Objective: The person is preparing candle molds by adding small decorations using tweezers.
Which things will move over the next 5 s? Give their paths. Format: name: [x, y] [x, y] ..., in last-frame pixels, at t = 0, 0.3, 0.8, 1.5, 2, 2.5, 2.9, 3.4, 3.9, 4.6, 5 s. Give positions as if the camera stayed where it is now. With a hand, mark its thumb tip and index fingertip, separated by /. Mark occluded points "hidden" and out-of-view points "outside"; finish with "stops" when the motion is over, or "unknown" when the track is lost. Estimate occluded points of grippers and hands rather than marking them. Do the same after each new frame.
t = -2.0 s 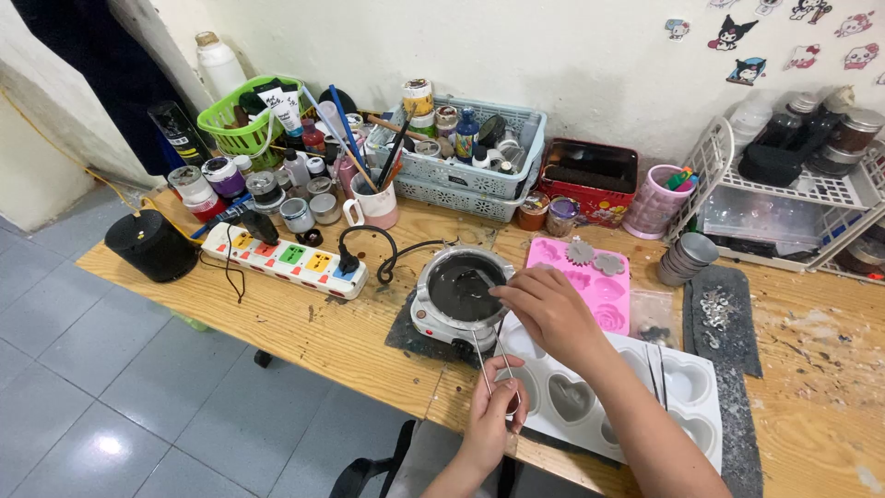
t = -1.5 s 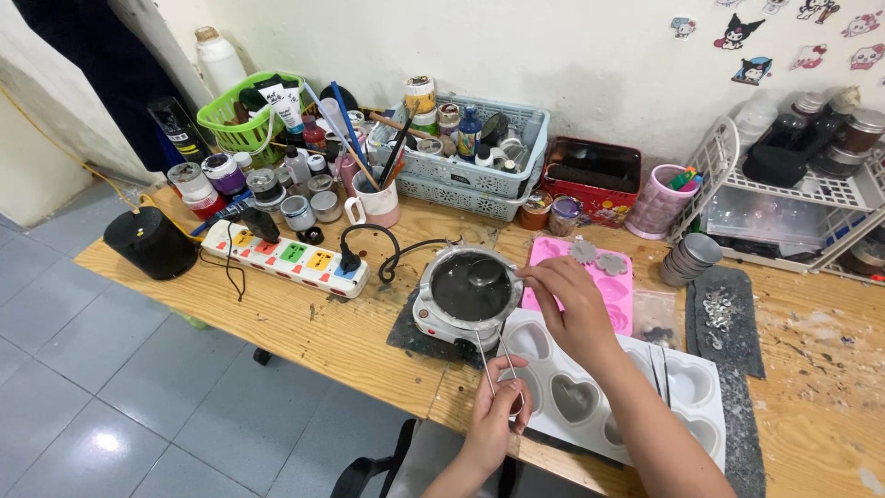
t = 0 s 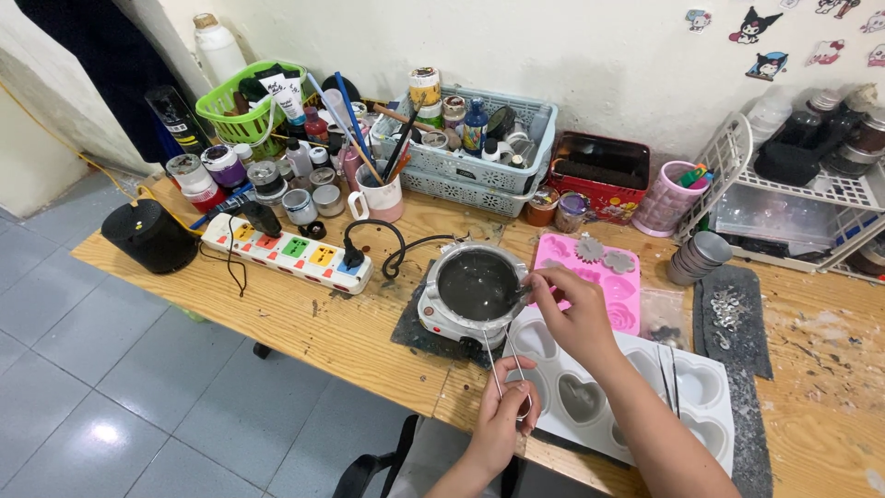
metal melting pot with wire handle: [477, 288] [480, 285] [481, 285] [480, 284] [468, 282] [465, 286] stops
metal spoon: [514, 295] [515, 287] [515, 291] [504, 283] [507, 285] [493, 289] [488, 306] [484, 271] [478, 298] stops
left hand: [524, 384]/[532, 369] [522, 385]/[532, 370] [523, 384]/[533, 370] [500, 380]/[514, 372] [405, 336]/[427, 348] [380, 329]/[395, 324] [379, 331]/[388, 325] stops
right hand: [535, 281]/[527, 280] [550, 270]/[538, 269] [548, 271]/[536, 274] [550, 269]/[543, 265] [548, 299]/[541, 292] [515, 313]/[511, 300] [522, 297]/[511, 295] [511, 283]/[505, 271] [516, 289]/[506, 288] [512, 286]/[506, 281] [515, 284]/[508, 281]

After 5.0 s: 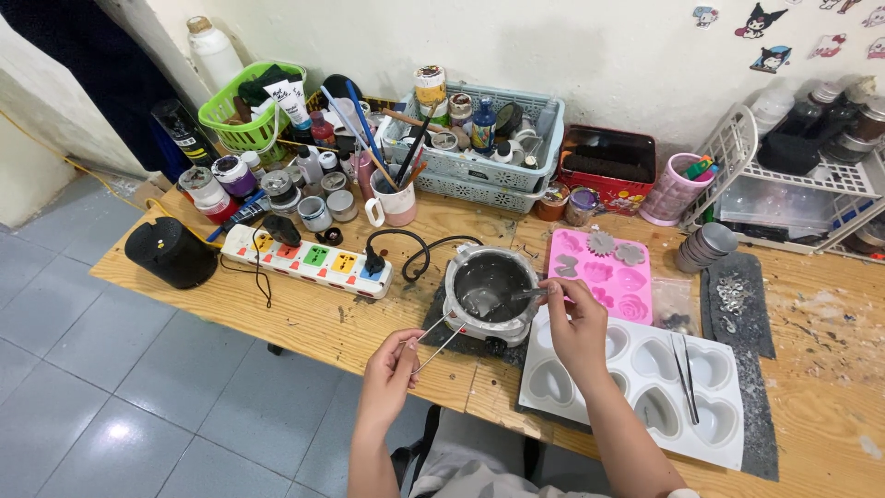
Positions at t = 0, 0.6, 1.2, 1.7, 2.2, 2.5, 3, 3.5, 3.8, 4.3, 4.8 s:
metal spoon: [514, 296] [516, 297] [518, 295] [522, 282] [523, 281] [525, 276] [517, 269] [520, 293] [518, 282] [517, 312] [509, 310]
right hand: [551, 286]/[543, 283] [550, 282]/[541, 282] [554, 275]/[545, 275] [548, 248]/[543, 252] [547, 244]/[543, 245] [552, 241]/[546, 239] [539, 268]/[534, 261] [562, 274]/[551, 275] [566, 269]/[559, 266] [543, 312]/[535, 307] [552, 311]/[544, 305]

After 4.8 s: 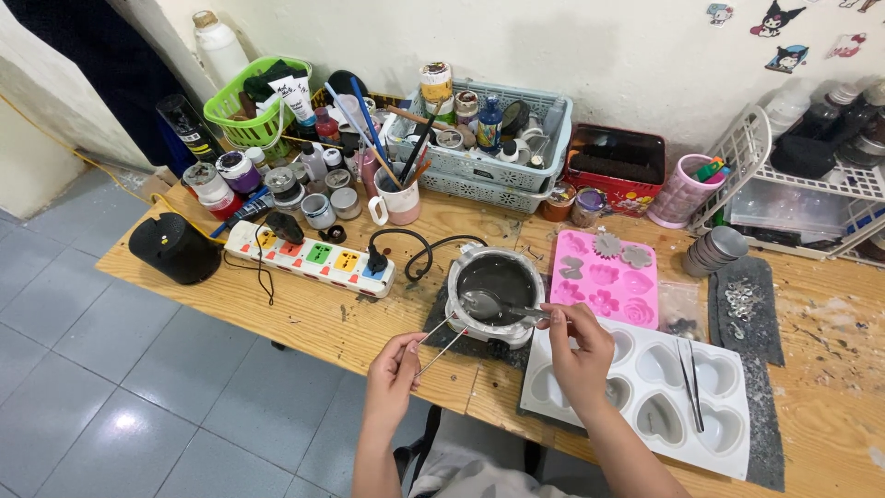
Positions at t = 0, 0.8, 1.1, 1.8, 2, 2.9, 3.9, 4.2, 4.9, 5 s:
metal spoon: [510, 310] [512, 320] [512, 324] [510, 327] [510, 326] [509, 326] [513, 330] [518, 327] [529, 325] [532, 323]
right hand: [554, 312]/[545, 306] [547, 353]/[541, 344] [542, 367]/[542, 363] [534, 379]/[531, 373] [534, 378]/[531, 373] [533, 378]/[528, 375] [537, 376]/[532, 372] [543, 374]/[540, 370] [561, 356]/[557, 357] [567, 344]/[560, 341]

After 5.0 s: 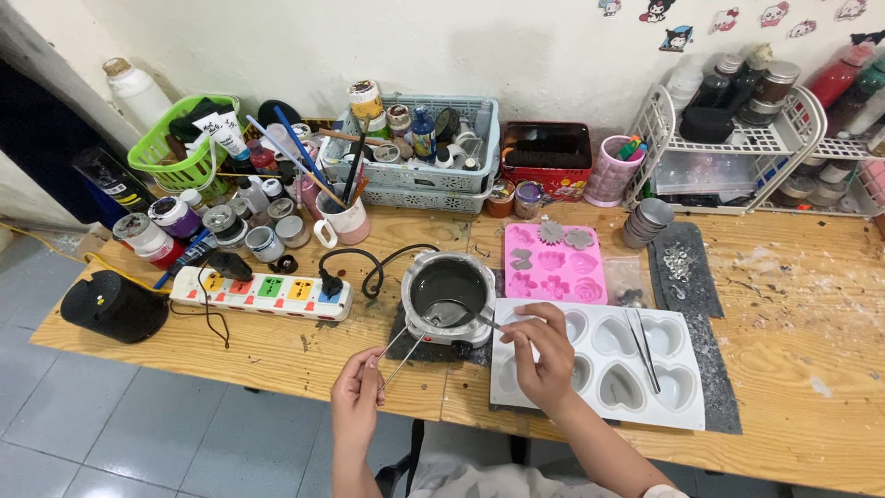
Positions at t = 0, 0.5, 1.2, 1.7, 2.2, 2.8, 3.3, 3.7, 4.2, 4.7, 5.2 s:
metal spoon: [474, 315] [474, 307] [483, 296] [484, 270] stops
metal tweezers: [643, 350] [643, 350] [643, 350] [643, 350] [638, 337] [510, 320] [488, 314] [538, 306] [720, 285] [710, 292] [712, 293]
small metal wick tab: hidden hidden hidden hidden hidden hidden [466, 322] [511, 310] [692, 272] [684, 287] [681, 286]
left hand: [375, 361]/[384, 351] [376, 360]/[385, 351] [376, 363]/[385, 353] [429, 391]/[430, 366] [495, 399]/[500, 379] [487, 399]/[497, 390] [484, 400]/[495, 391] [486, 399]/[496, 391] [488, 397]/[498, 387] stops
right hand: [513, 329]/[506, 328] [535, 301]/[524, 297] [524, 304]/[515, 296] [549, 311]/[547, 286] [632, 350]/[648, 345] [532, 330]/[525, 310] [511, 319]/[500, 305] [558, 311]/[555, 301] [736, 290]/[741, 285] [724, 296]/[727, 291] [725, 299]/[728, 294]

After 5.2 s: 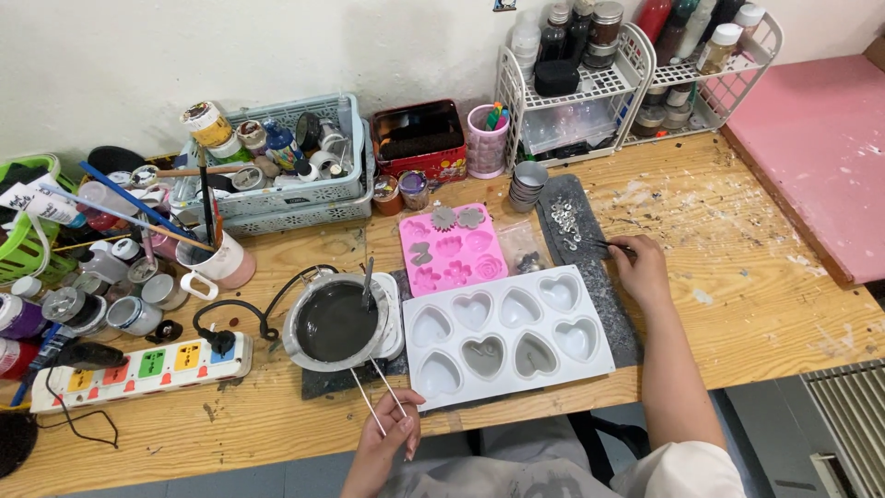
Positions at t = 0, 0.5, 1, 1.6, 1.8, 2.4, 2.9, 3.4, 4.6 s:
metal tweezers: [603, 243] [604, 245] [583, 267] [551, 309] [555, 319] stops
left hand: [412, 417]/[421, 403] [412, 416]/[421, 401] [410, 416]/[420, 402] [410, 425]/[418, 417] [402, 429]/[406, 429] [425, 447]/[421, 453] [470, 409]/[481, 395] [470, 394]/[485, 386] [458, 371]/[484, 366]
right hand: [612, 249]/[614, 243] [613, 249]/[615, 241] [591, 275]/[598, 264] [554, 325]/[559, 313] [540, 348]/[541, 335] [482, 394]/[482, 354] [484, 383]/[485, 344] [486, 390]/[492, 345] [512, 366]/[505, 349]

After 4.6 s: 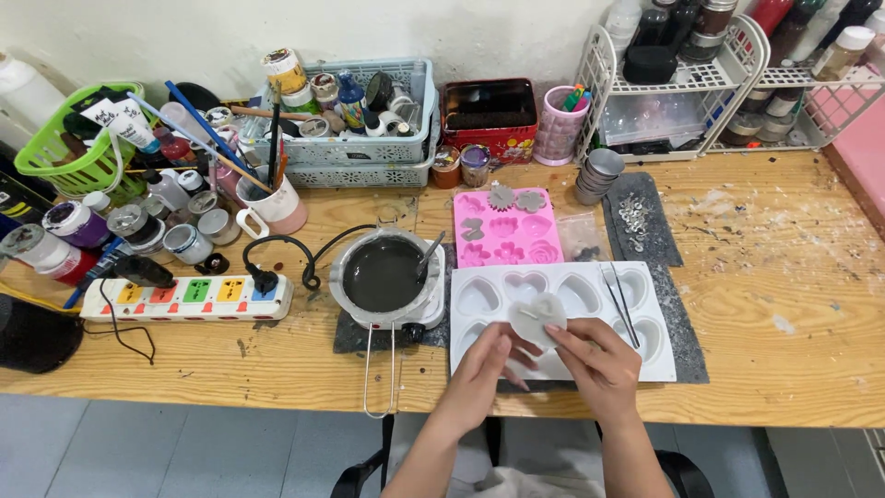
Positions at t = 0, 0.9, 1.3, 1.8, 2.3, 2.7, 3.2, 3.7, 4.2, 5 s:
metal melting pot with wire handle: [384, 274] [384, 274] [384, 274] [384, 274] [384, 274] [384, 274] [384, 274] [389, 267] [397, 259] [394, 252]
metal spoon: [429, 255] [429, 255] [429, 255] [429, 255] [429, 255] [429, 255] [424, 254] [419, 254] [423, 246] [412, 226]
gray wax heart: [538, 320] [560, 289] [556, 280] [555, 279] [555, 283] [468, 274] [386, 271] [376, 279] stops
left hand: [504, 335]/[530, 336] [542, 264]/[552, 286] [544, 263]/[537, 278] [536, 260]/[533, 283] [538, 272]/[539, 286] [434, 359]/[461, 372] [362, 368]/[415, 368] [400, 362]/[435, 344] [420, 353]/[452, 343] [428, 334]/[440, 352]
right hand: [559, 341]/[556, 321] [590, 264]/[558, 270] [546, 285]/[551, 258] [553, 289]/[566, 283] [578, 273]/[573, 271] [508, 261]/[500, 241] [395, 253]/[403, 247] [424, 237]/[421, 230] [416, 242]/[411, 231] [425, 217]/[421, 213]

